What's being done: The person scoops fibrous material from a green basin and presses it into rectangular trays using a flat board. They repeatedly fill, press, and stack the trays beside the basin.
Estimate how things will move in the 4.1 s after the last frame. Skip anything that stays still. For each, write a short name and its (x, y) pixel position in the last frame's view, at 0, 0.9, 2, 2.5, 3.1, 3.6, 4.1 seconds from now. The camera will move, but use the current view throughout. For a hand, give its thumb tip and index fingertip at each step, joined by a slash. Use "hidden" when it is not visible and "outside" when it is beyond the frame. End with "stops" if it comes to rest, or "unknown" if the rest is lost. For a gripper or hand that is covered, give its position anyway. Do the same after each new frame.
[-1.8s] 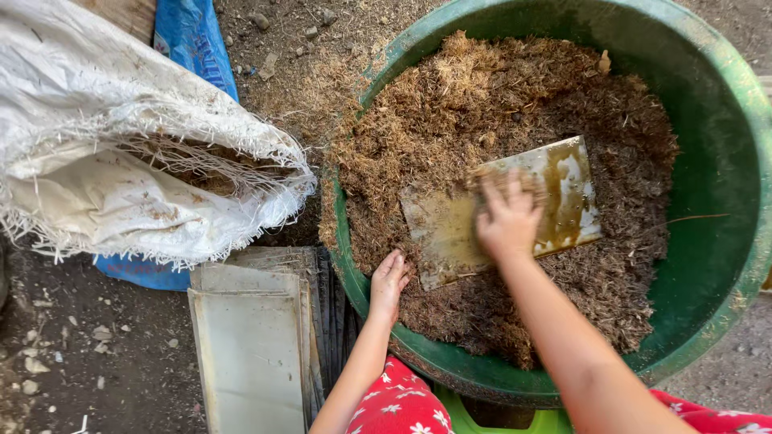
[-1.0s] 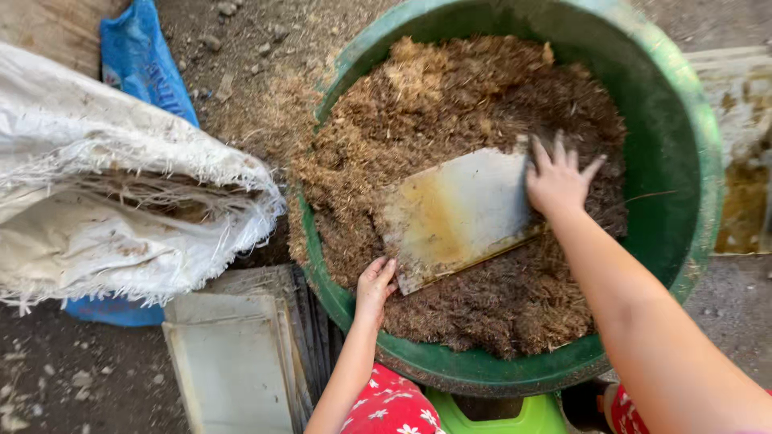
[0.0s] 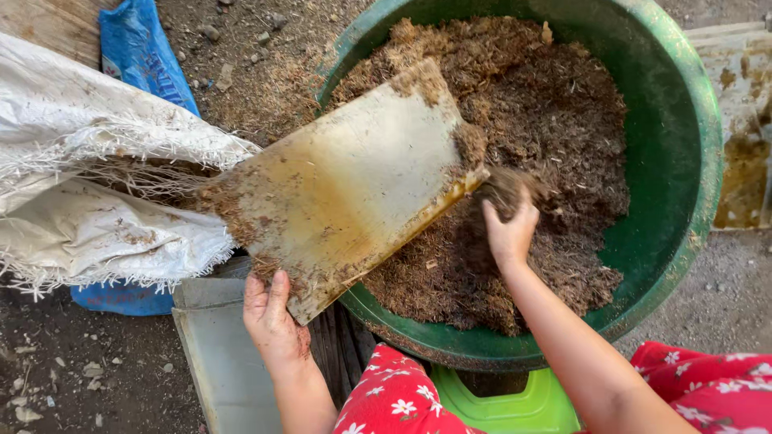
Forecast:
translucent rectangular sheet with yellow stain: (344, 190) (461, 216) (467, 208) (447, 218) (454, 214) (458, 196) (464, 209)
handful of brown fibrous sawdust: (509, 190) (406, 81) (372, 205) (528, 142) (555, 145) (415, 234) (529, 141)
left hand: (283, 275)/(270, 255) (393, 265)/(387, 255) (385, 254)/(379, 242) (390, 262)/(378, 251) (390, 260)/(378, 251) (384, 256)/(371, 246) (389, 260)/(381, 254)
right hand: (487, 204)/(521, 188) (398, 128)/(384, 80) (369, 216)/(362, 196) (510, 141)/(512, 139) (541, 147)/(552, 128) (410, 250)/(411, 220) (501, 165)/(503, 133)

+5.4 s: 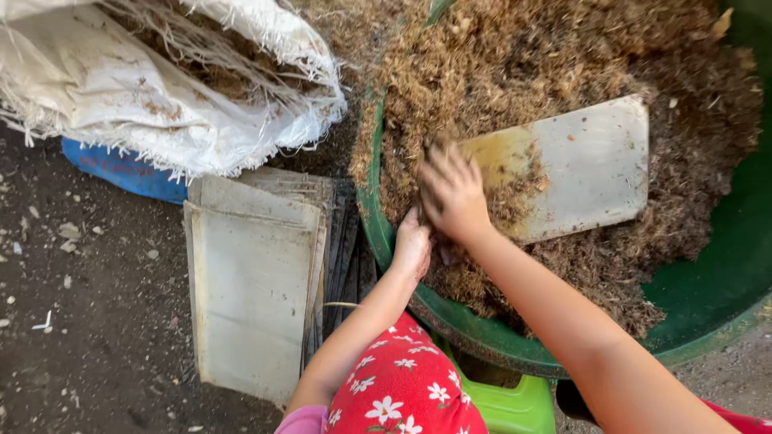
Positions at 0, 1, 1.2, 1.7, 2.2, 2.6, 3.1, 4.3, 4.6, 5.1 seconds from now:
translucent rectangular sheet with yellow stain: (549, 175) (528, 155) (527, 148) (535, 148) (543, 152) (528, 156) (546, 114) (500, 144) (511, 158) (483, 168)
handful of brown fibrous sawdust: (437, 166) (598, 176) (595, 169) (508, 204) (449, 148) (644, 152) hidden (589, 197) (463, 174) (613, 107)
left hand: (433, 224)/(428, 197) (425, 191)/(429, 175) (424, 200)/(423, 195) (409, 196)/(411, 204) (411, 203)/(404, 199) (418, 191)/(419, 181) (440, 126)/(421, 104) (417, 191)/(399, 167) (416, 203)/(402, 181) (415, 213)/(399, 194)
right hand: (424, 197)/(421, 164) (580, 183)/(618, 159) (575, 170)/(615, 154) (531, 196)/(517, 177) (434, 169)/(432, 128) (617, 157)/(637, 133) (585, 237)/(618, 200) (563, 211)/(585, 201) (436, 206)/(447, 162) (588, 111)/(602, 89)

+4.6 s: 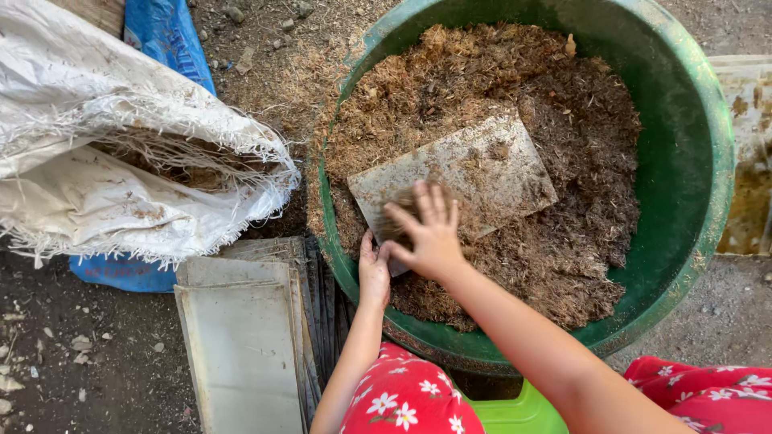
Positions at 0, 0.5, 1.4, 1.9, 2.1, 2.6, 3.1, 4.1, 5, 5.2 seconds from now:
translucent rectangular sheet with yellow stain: (456, 187) (438, 201) (436, 198) (439, 198) (439, 197) (440, 201) (452, 183) (470, 184) (483, 179) (476, 180)
handful of brown fibrous sawdust: (413, 210) (527, 126) (453, 159) (470, 159) (487, 140) (504, 120) (416, 229) (591, 216) (396, 183) (397, 141)
left hand: (388, 245)/(372, 229) (391, 254)/(374, 241) (386, 255)/(366, 245) (389, 257)/(371, 247) (390, 259)/(371, 249) (391, 257)/(371, 249) (384, 256)/(366, 244) (402, 243)/(387, 238) (415, 267)/(399, 243) (415, 268)/(400, 243)
right hand: (397, 242)/(397, 203) (508, 134)/(515, 114) (442, 183)/(439, 170) (466, 179)/(462, 163) (479, 147)/(479, 128) (501, 143)/(497, 123) (408, 253)/(402, 236) (569, 229)/(592, 204) (386, 219)/(361, 205) (388, 159)/(376, 138)

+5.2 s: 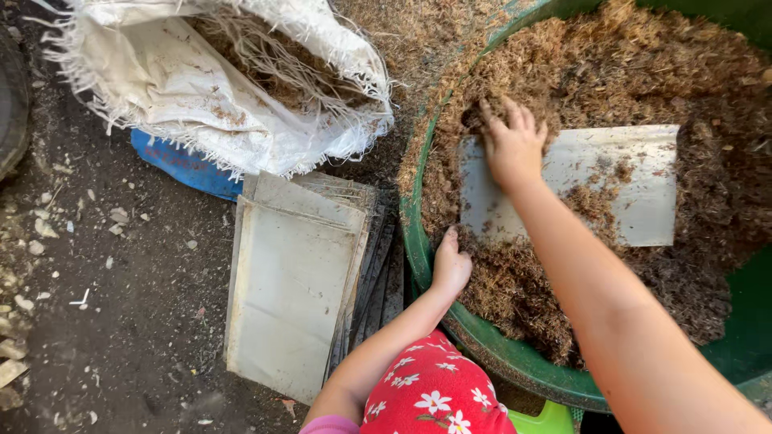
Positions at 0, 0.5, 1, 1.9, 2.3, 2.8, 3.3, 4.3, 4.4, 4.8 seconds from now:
translucent rectangular sheet with yellow stain: (569, 186) (552, 185) (546, 185) (539, 189) (524, 189) (537, 176) (542, 186) (534, 185) (539, 183) (559, 190)
handful of brown fibrous sawdust: (501, 116) (631, 209) (506, 210) (576, 123) (668, 177) (674, 214) (556, 160) (605, 218) (541, 209) hidden
left hand: (464, 252)/(456, 222) (456, 251)/(446, 229) (441, 254)/(432, 233) (440, 241)/(428, 225) (437, 239)/(423, 220) (446, 230)/(433, 212) (431, 217)/(429, 226) (436, 237)/(422, 230) (433, 235)/(426, 233) (412, 229)/(419, 259)
right hand: (483, 132)/(479, 105) (596, 214)/(620, 189) (486, 222)/(493, 192) (546, 137)/(559, 110) (648, 181)/(665, 158) (668, 205)/(675, 201) (517, 179)/(540, 148) (568, 214)/(607, 197) (512, 218)/(538, 192) (531, 165)/(539, 129)

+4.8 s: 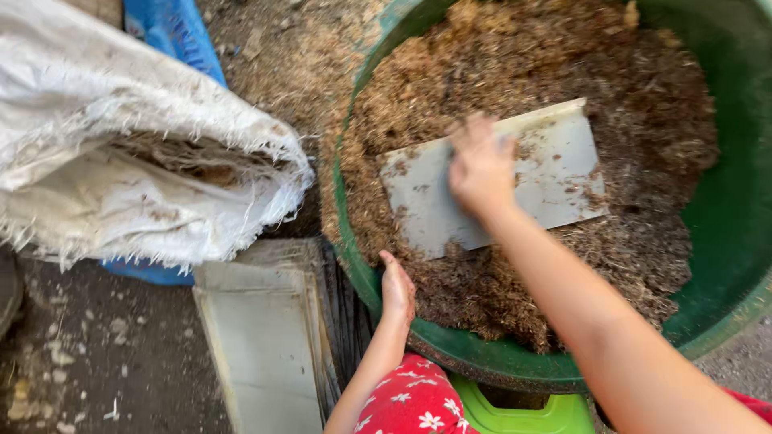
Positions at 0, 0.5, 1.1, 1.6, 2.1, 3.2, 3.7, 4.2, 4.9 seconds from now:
translucent rectangular sheet with yellow stain: (495, 178) (494, 178) (487, 178) (486, 156) (561, 100) (255, 198) (232, 406) (253, 314) (253, 314)
left hand: (380, 254)/(397, 280) (372, 252)/(405, 253) (405, 219)/(389, 198) (404, 127)/(384, 119) (529, 39)/(510, 36) (84, 199)/(71, 178) (189, 388)/(204, 375) (194, 346)/(165, 353) (480, 124)/(463, 39)
right hand: (461, 163)/(455, 128) (369, 207)/(375, 166) (631, 138)/(642, 114) (758, 79)/outside (688, 78)/(704, 32) (669, 35)/outside unknown

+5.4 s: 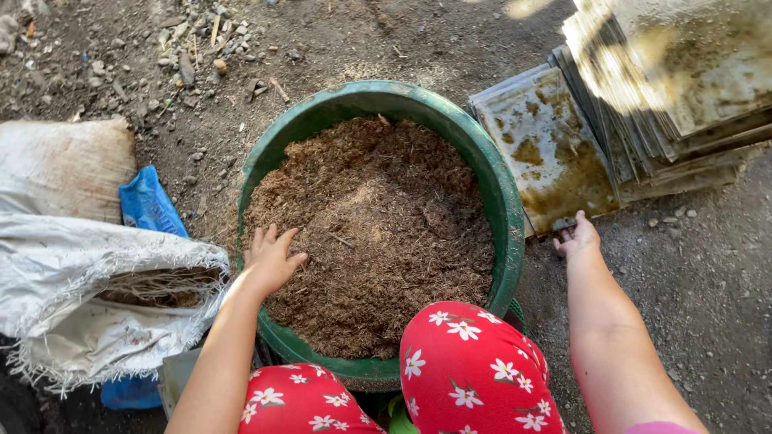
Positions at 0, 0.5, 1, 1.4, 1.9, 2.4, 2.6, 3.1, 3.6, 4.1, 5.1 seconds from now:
greasy brown-smeared rectangular sheet: (706, 58) (706, 58) (706, 58) (706, 58) (706, 58) (706, 58) (706, 58) (699, 50) (668, 61) (661, 89) (549, 169)
left hand: (303, 256)/(291, 227) (300, 263)/(287, 236) (300, 266)/(289, 238) (300, 265)/(289, 238) (298, 267)/(287, 241) (292, 275)/(283, 249) (294, 275)/(285, 249) (297, 273)/(286, 247) (300, 271)/(290, 245) (305, 265)/(295, 239) (297, 267)/(286, 241)
right hand: (581, 200)/(572, 206) (587, 198)/(579, 204) (576, 205)/(571, 210) (573, 205)/(571, 212) (591, 205)/(580, 214) (702, 149)/(697, 150) (705, 130)/(692, 141) (702, 103)/(694, 125) (701, 102)/(687, 115) (663, 166)/(644, 171) (558, 239)/(560, 245)

